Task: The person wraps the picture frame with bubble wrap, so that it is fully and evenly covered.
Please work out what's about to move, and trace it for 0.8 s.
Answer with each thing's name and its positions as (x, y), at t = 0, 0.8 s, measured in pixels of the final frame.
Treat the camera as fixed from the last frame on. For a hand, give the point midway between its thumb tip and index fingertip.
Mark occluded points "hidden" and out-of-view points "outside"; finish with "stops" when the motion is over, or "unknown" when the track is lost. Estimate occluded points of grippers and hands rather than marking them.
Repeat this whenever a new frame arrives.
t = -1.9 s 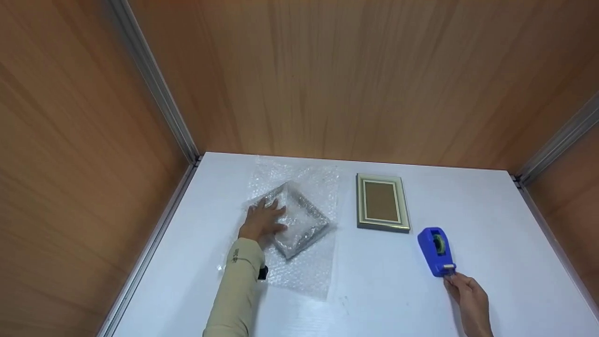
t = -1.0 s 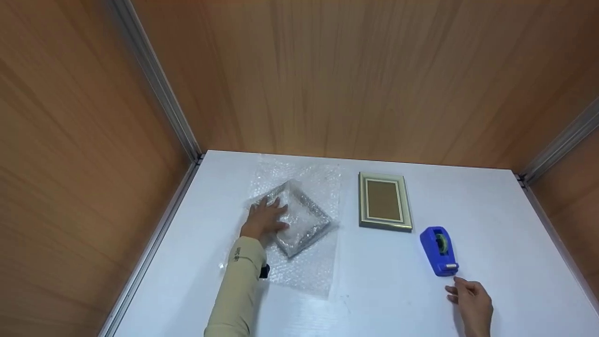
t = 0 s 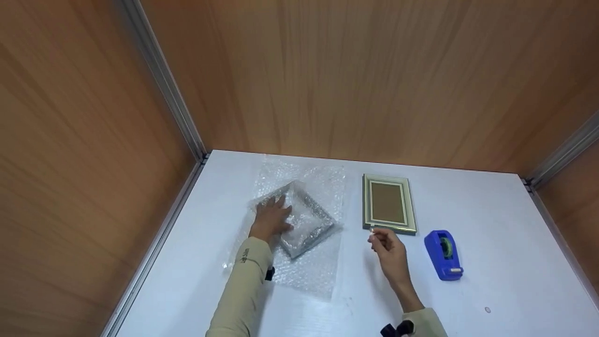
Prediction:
small strip of clear tape: (373, 229) (319, 215)
right hand: (367, 234) (319, 205)

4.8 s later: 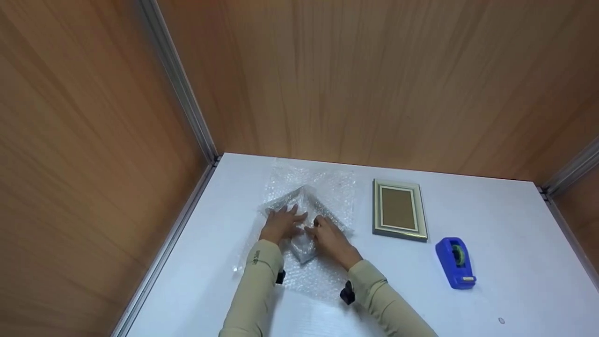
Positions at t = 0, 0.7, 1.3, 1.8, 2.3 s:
left hand: (301, 222) (301, 222) (298, 219) (276, 208) (269, 225)

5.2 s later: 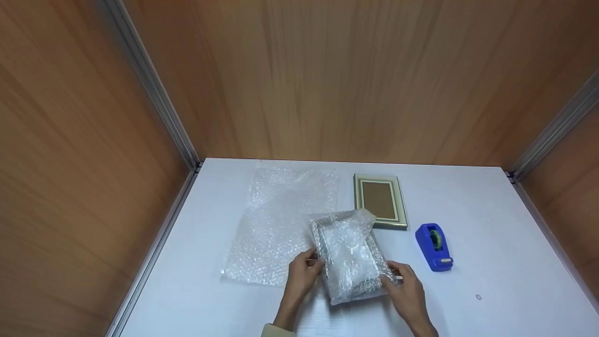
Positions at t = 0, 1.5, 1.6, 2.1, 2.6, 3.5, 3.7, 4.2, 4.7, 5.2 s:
picture frame bundled in bubble wrap: (351, 257) (384, 271) (386, 272) (390, 274) (391, 276) stops
left hand: (316, 253) (350, 262) (351, 262) (354, 264) (355, 266) (357, 267) (356, 265) (333, 244) (258, 227) (236, 234)
right hand: (379, 268) (413, 294) (414, 295) (417, 297) (418, 300) (418, 301) (420, 297) (386, 275) (331, 276) (317, 283)

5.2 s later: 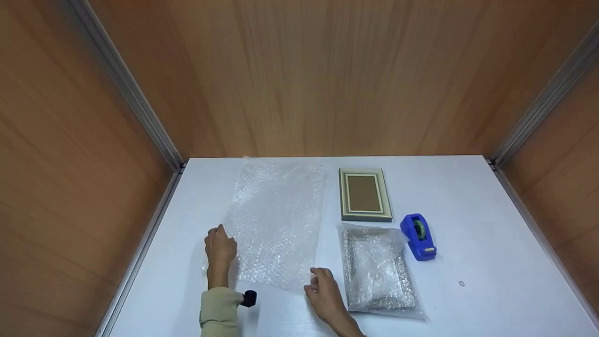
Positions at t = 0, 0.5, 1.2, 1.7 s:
left hand: (220, 232) (231, 220) (309, 199) (331, 204)
right hand: (302, 278) (308, 273) (365, 207) (378, 202)

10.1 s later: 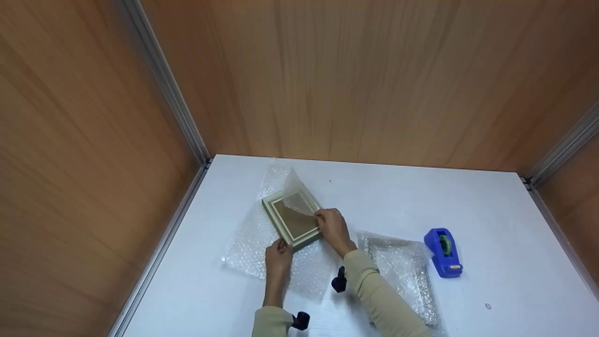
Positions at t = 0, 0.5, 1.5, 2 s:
clear bubble wrap sheet: hidden (282, 236) (288, 234) (295, 229)

